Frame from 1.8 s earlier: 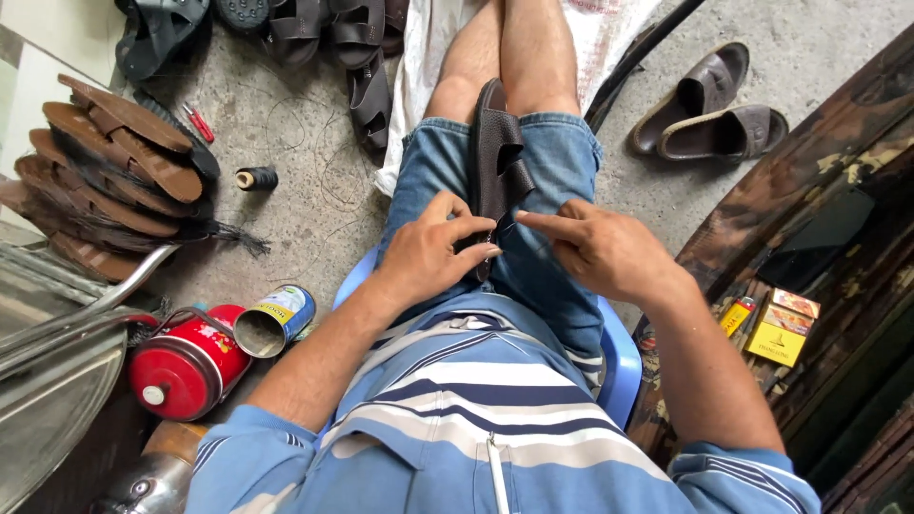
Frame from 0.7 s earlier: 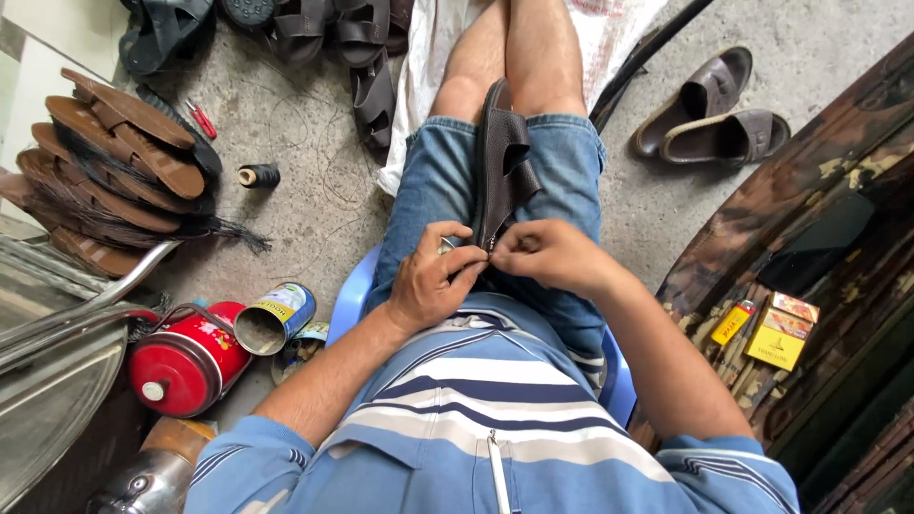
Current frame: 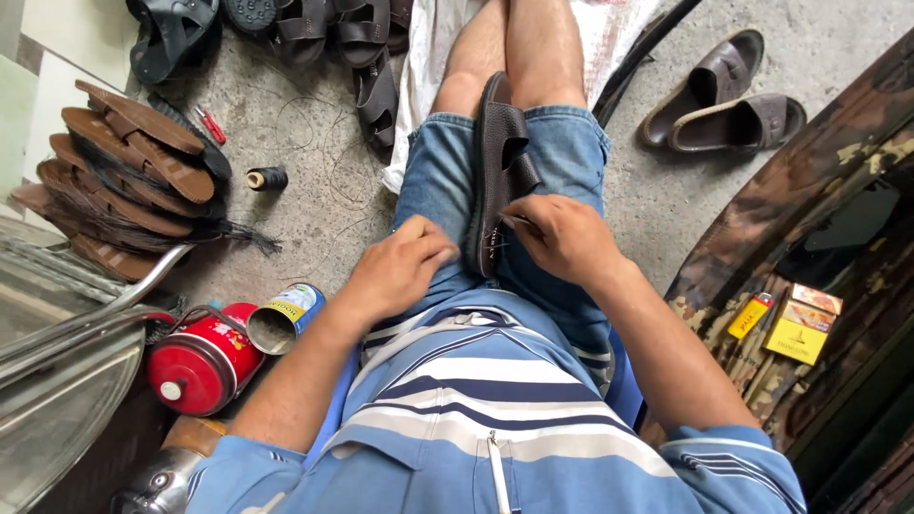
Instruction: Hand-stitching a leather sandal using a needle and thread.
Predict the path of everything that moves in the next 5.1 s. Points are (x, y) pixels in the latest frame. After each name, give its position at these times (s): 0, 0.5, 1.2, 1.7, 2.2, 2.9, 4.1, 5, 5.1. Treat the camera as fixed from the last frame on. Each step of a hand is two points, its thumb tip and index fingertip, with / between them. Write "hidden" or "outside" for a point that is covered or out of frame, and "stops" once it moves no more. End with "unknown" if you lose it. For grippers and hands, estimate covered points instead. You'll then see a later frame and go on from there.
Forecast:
sewing needle with thread: (514, 218) (515, 223) hidden hidden hidden hidden (527, 244) (517, 219) (516, 216)
left hand: (446, 256)/(455, 250) (462, 243)/(471, 216) (485, 260)/(479, 221) (479, 255)/(474, 229) (484, 256)/(484, 229) (444, 247)/(454, 243) (496, 234)/(501, 224) (478, 254)/(482, 245) (472, 257)/(479, 241)
right hand: (510, 218)/(505, 208) (501, 227)/(498, 219) (522, 232)/(494, 215) (524, 235)/(490, 218) (522, 235)/(493, 218) (506, 239)/(493, 228) (527, 260)/(508, 214) (710, 144)/(697, 140) (879, 108)/(874, 92)

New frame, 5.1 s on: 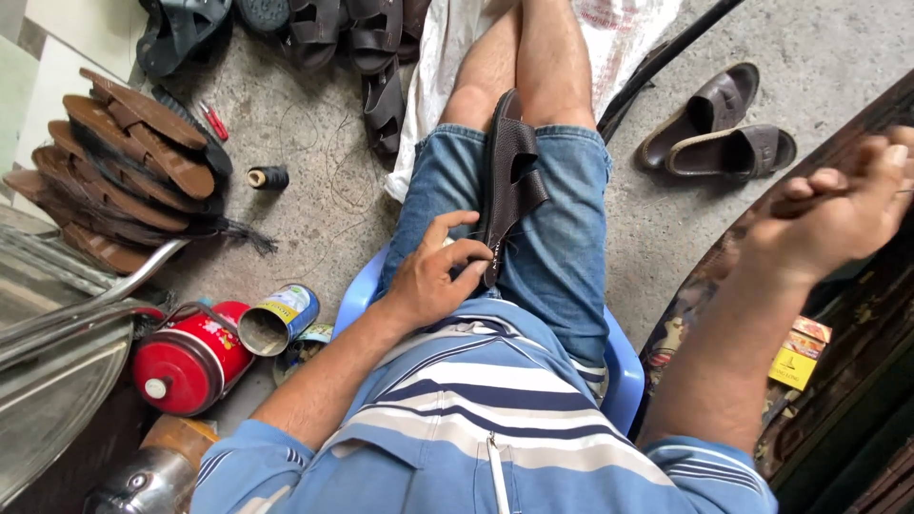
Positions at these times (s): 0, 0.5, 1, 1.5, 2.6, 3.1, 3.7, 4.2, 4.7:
left hand: (480, 265)/(488, 250) (450, 261)/(461, 268) (462, 244)/(476, 223) (408, 195)/(405, 172) (494, 258)/(498, 235) (484, 256)/(487, 235) (471, 230)/(478, 214) (487, 239)/(503, 217) (504, 234)/(508, 225)
right hand: (874, 148)/(869, 133) (508, 220)/(506, 213) (506, 221)/(505, 214) (531, 240)/(514, 222) (533, 242)/(507, 226) (517, 234)/(505, 225) (515, 244)/(500, 229) (585, 241)/(545, 207) (520, 240)/(514, 198)

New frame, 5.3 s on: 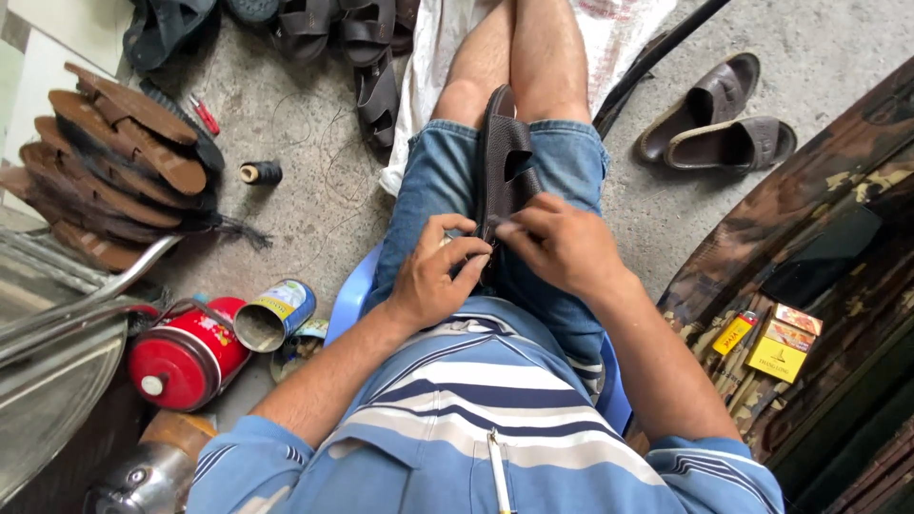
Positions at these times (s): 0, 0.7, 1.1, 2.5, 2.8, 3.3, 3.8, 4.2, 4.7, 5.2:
dark brown leather sandal: (504, 178) (500, 185) (498, 183) (511, 188) (520, 185) (531, 180) (532, 178) (509, 189) stops
white cigarette: (498, 473) (498, 473) (498, 473) hidden hidden hidden hidden (226, 245) (326, 339) (482, 487)
sewing needle with thread: hidden hidden hidden (540, 207) (544, 206) (552, 207) (544, 211) (581, 260) hidden hidden
left hand: (481, 255)/(485, 248) (452, 250)/(461, 225) (412, 254)/(438, 255) outside outside (194, 286)/(204, 266) (243, 334)/(248, 328) (206, 264)/(202, 248) outside (461, 247)/(462, 207)
right hand: (505, 237)/(507, 235) (536, 235)/(515, 214) (506, 217)/(504, 206) (508, 208)/(522, 209) (511, 208)/(526, 207) (520, 202)/(537, 207) (509, 208)/(525, 210) (548, 266)/(552, 272) (618, 263)/(611, 234) (524, 235)/(504, 217)

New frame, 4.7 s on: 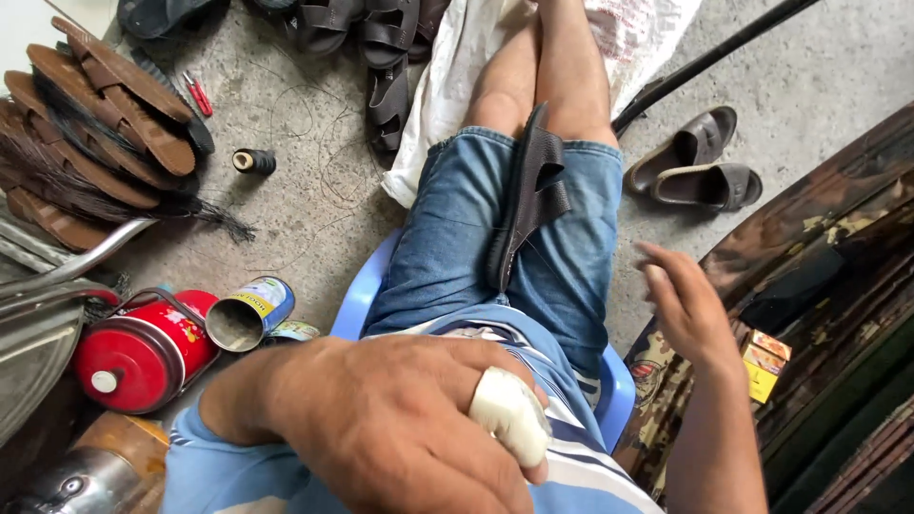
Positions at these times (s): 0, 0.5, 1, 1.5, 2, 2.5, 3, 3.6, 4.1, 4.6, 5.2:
dark brown leather sandal: (528, 197) (523, 196) (523, 196) (524, 195) (529, 191) (532, 204) (529, 199) (521, 200) (521, 190) (514, 181) (513, 196)
white cigarette: (354, 355) (492, 502) stops
left hand: outside (516, 245)/(521, 206) (515, 259)/(509, 233) (512, 257)/(513, 232) (516, 259)/(519, 234) (475, 263)/(481, 253) (492, 246)/(501, 232) (489, 239)/(503, 198) (494, 249)/(534, 226) (527, 253)/(533, 230) (509, 303)/(510, 284)
right hand: (647, 275)/(637, 248) (564, 241)/(545, 222) (557, 241)/(529, 223) (561, 242)/(527, 224) (556, 235)/(525, 223) (551, 253)/(528, 238) (545, 251)/(521, 232) (545, 249)/(524, 228) (561, 267)/(537, 231) (570, 277)/(558, 233) (514, 297)/(526, 286)

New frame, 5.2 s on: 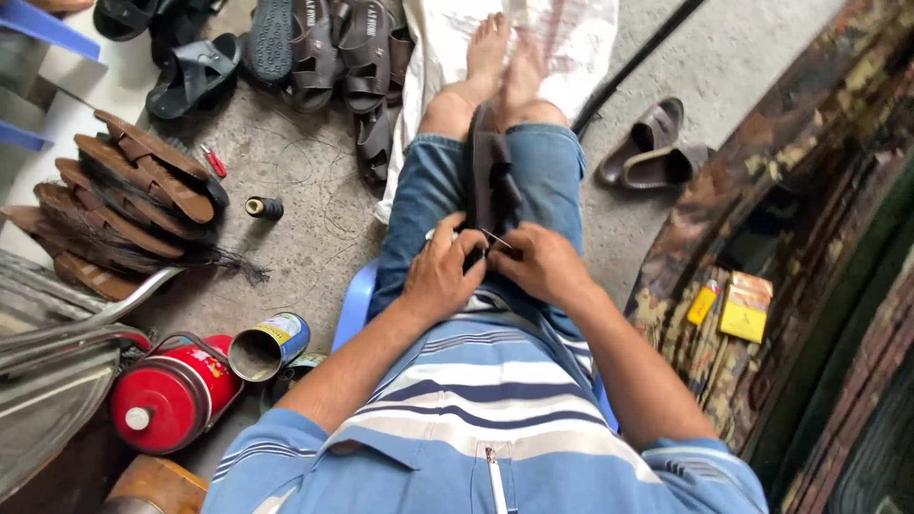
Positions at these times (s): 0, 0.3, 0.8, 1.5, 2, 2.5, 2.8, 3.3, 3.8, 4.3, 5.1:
dark brown leather sandal: (488, 190) (490, 186) (489, 205) (498, 202) (504, 203) (505, 203) (504, 204) (502, 200) stops
sewing needle with thread: (496, 238) (606, 239) (826, 239) (516, 240) (528, 236) (526, 242) (522, 235) hidden hidden hidden hidden
left hand: (486, 258)/(483, 239) (480, 257)/(480, 241) (472, 286)/(477, 273) (460, 259)/(465, 230) (450, 255)/(468, 262) (429, 229)/(443, 247) (450, 239)/(466, 212) (411, 216)/(431, 209) (487, 263)/(484, 225) (482, 258)/(484, 235) (472, 258)/(477, 240)
right hand: (492, 255)/(502, 248) (567, 231)/(564, 239) (827, 241)/(834, 245) (518, 244)/(515, 231) (525, 242)/(525, 232) (517, 246)/(517, 239) (514, 233)/(510, 225) (520, 257)/(514, 234) (529, 240)/(503, 228) (530, 242)/(496, 228) (511, 240)/(502, 232)

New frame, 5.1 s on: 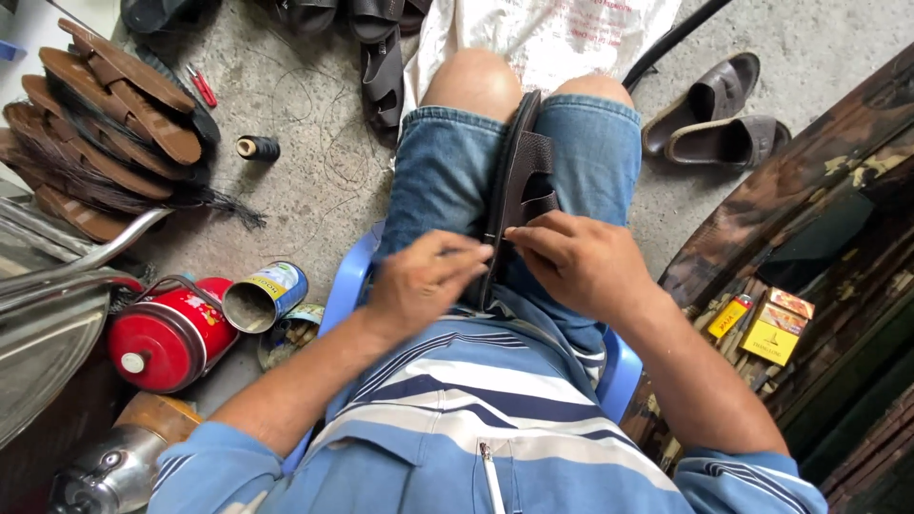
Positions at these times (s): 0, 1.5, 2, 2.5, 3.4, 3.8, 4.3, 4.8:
left hand: (478, 268)/(487, 249) (514, 245)/(519, 235) (495, 271)/(500, 263) (474, 262)/(490, 226) (482, 276)/(489, 238) (468, 240)/(485, 214) (489, 252)/(492, 216) (493, 262)/(492, 234)
right hand: (527, 253)/(517, 243) (534, 259)/(527, 215) (535, 254)/(535, 252) (858, 121)/(867, 176) (527, 231)/(515, 221) (522, 235)/(516, 223) (552, 250)/(525, 226) (550, 249)/(511, 228)

